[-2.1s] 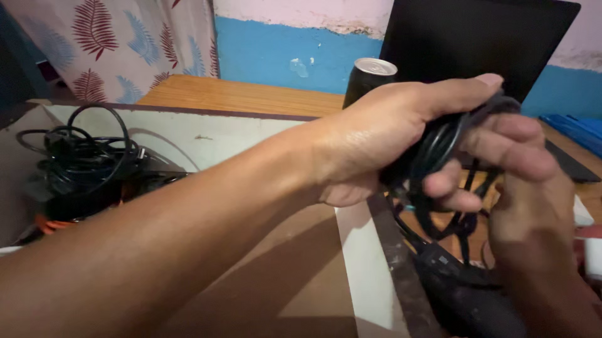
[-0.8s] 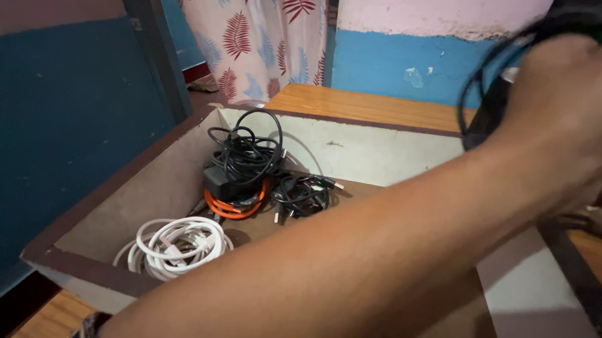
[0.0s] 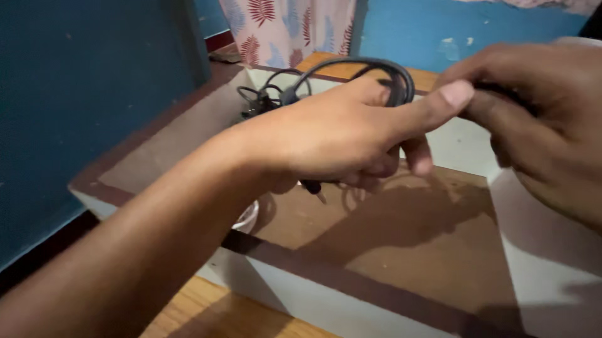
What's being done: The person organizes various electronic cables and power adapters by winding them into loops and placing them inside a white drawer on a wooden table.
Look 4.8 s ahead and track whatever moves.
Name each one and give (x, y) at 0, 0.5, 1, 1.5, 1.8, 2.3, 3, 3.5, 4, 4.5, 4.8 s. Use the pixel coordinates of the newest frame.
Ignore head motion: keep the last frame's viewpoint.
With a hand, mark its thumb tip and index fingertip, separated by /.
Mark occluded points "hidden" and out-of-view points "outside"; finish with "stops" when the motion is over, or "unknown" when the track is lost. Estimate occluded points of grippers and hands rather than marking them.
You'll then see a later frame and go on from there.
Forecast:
black laptop power adapter with cable: (388, 86) (369, 156) (398, 193) (401, 206) (392, 195) (391, 163) (579, 178) outside outside outside outside
left hand: (458, 98)/(406, 169) (395, 12)/(405, 77) (451, 70)/(419, 154) (416, 88)/(391, 160) (418, 89)/(396, 153) (375, 74)/(357, 127) outside outside outside outside outside
right hand: (459, 97)/(441, 93) (479, 100)/(476, 76) (449, 92)/(425, 119) (415, 136)/(396, 145) (409, 147)/(420, 134) (538, 171)/(519, 161) outside outside outside outside outside

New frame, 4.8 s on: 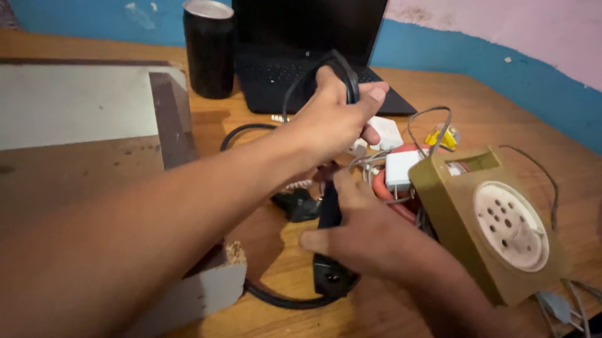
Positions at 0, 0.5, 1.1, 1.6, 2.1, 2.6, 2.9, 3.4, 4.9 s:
black laptop power adapter with cable: (333, 221) (400, 205) (414, 118) (402, 113) (383, 96) (374, 84) (380, 64) (379, 47) (396, 42)
left hand: (383, 90)/(359, 90) (365, 123)/(352, 111) (401, 112)/(383, 163) (398, 78)/(380, 162) (352, 36)/(356, 125) (362, 86)/(345, 99) (369, 74)/(351, 84) (364, 55)/(347, 61) (363, 40)/(347, 64)
right hand: (304, 237)/(317, 177) (437, 208)/(384, 151) (491, 74)/(451, 98) (453, 74)/(415, 93) (425, 88)/(370, 78) (410, 81)/(370, 61) (411, 67)/(347, 74) (407, 103)/(400, 132) (406, 116)/(408, 103)

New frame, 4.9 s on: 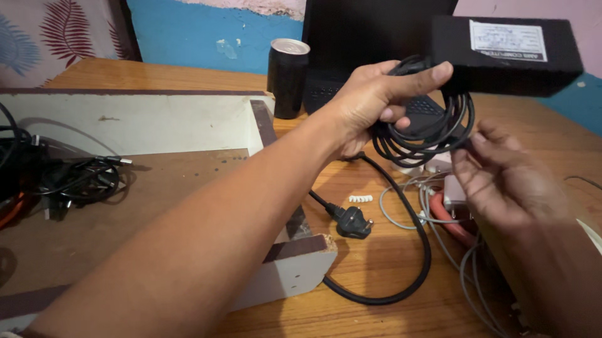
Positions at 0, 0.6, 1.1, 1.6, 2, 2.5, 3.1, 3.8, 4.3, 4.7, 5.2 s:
black laptop power adapter with cable: (475, 68) (472, 55) (472, 58) (462, 130) (430, 146) (335, 108) (168, 151) (196, 172) (205, 166) (180, 160) (180, 160)
left hand: (448, 70)/(426, 89) (443, 65)/(418, 83) (448, 67)/(423, 88) (436, 74)/(421, 119) (405, 53)/(394, 96) (286, 18)/(304, 85) (155, 96)/(186, 145) (205, 203)/(202, 140) (217, 185)/(214, 128) (332, 190)/(305, 168) (338, 240)/(290, 241)
right hand: (479, 136)/(481, 123) (449, 143)/(435, 163) (464, 144)/(457, 156) (547, 106)/(483, 106) (463, 149)/(426, 133) (386, 86)/(370, 97) (181, 132)/(203, 124) (229, 173)/(219, 151) (245, 148)/(250, 135) (338, 189)/(342, 185) (335, 236)/(336, 215)

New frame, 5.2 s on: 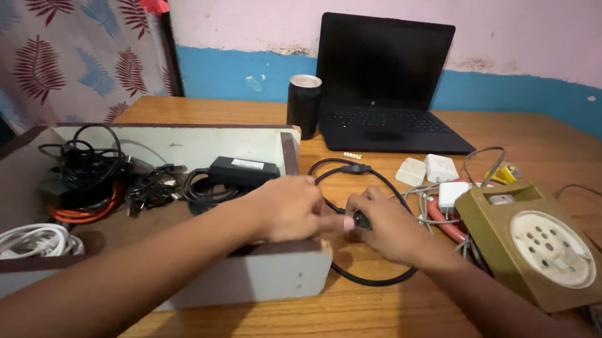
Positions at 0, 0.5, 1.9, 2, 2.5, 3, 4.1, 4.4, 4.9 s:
black power cord with three-pin plug: (359, 220) (377, 182) (347, 144) (349, 152) (342, 190) (346, 122) (365, 148) (332, 126) (325, 111)
left hand: (350, 227)/(312, 232) (366, 199)/(374, 162) (340, 90)/(361, 129) (363, 115)/(370, 135) (385, 155)/(373, 178) (306, 74)/(324, 85) (377, 103)/(402, 134) (331, 55)/(356, 38) (303, 84)/(265, 27)
right hand: (351, 233)/(351, 214) (362, 188)/(376, 165) (382, 158)/(378, 157) (385, 159)/(381, 163) (397, 152)/(391, 169) (377, 155)/(381, 171) (373, 171)/(377, 161) (368, 177)/(382, 181) (364, 163)/(371, 168)

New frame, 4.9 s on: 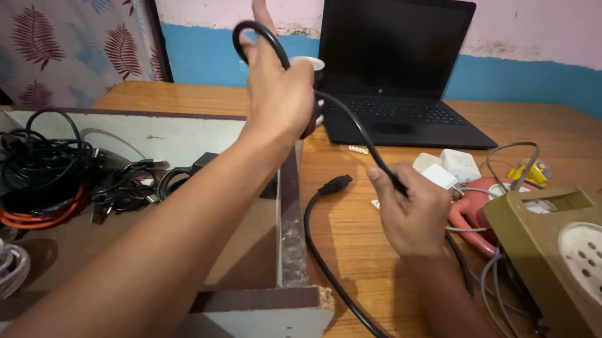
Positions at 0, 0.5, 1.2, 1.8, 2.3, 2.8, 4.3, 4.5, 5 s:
black power cord with three-pin plug: (325, 101) (352, 120) (345, 177) (352, 206) (335, 100) (297, 81) (357, 184) (338, 191) (365, 153)
left hand: (297, 67)/outside (336, 137)/(366, 120) (361, 173)/(357, 148) (369, 154)/(367, 146) (348, 78)/(335, 103) (272, 60)/(279, 96) (420, 176)/(392, 205) (415, 165)/(386, 193) (388, 89)/(361, 131)
right hand: (373, 168)/(381, 174) (390, 161)/(396, 155) (357, 173)/(371, 151) (372, 166)/(392, 154) (394, 152)/(407, 158) (543, 127)/(550, 127) (397, 114)/(419, 78) (362, 147)/(361, 81) (380, 125)/(376, 131)

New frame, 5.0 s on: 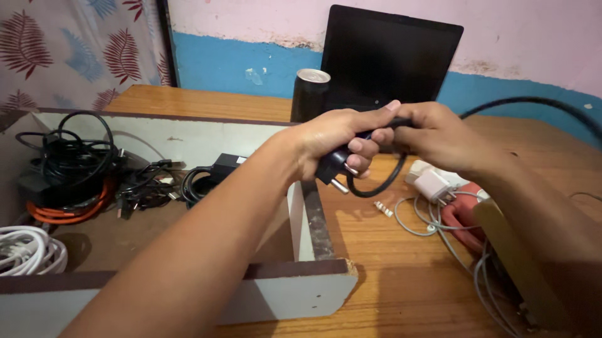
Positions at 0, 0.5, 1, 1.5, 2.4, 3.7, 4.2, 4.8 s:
black power cord with three-pin plug: (372, 155) (381, 160) (393, 144) (410, 158) (392, 142) (388, 140) (401, 156) (390, 143)
left hand: (395, 102)/(371, 136) (381, 118)/(365, 129) (380, 116)/(414, 118) (402, 113)/(424, 129) (386, 132)/(361, 136) (361, 133)/(354, 118) (394, 107)/(392, 136) (384, 77)/(389, 105)
right hand: (384, 131)/(379, 136) (384, 121)/(387, 130) (418, 103)/(422, 113) (426, 105)/(424, 121) (408, 112)/(409, 126) (393, 120)/(408, 120) (430, 135)/(421, 139) (448, 128)/(440, 139)

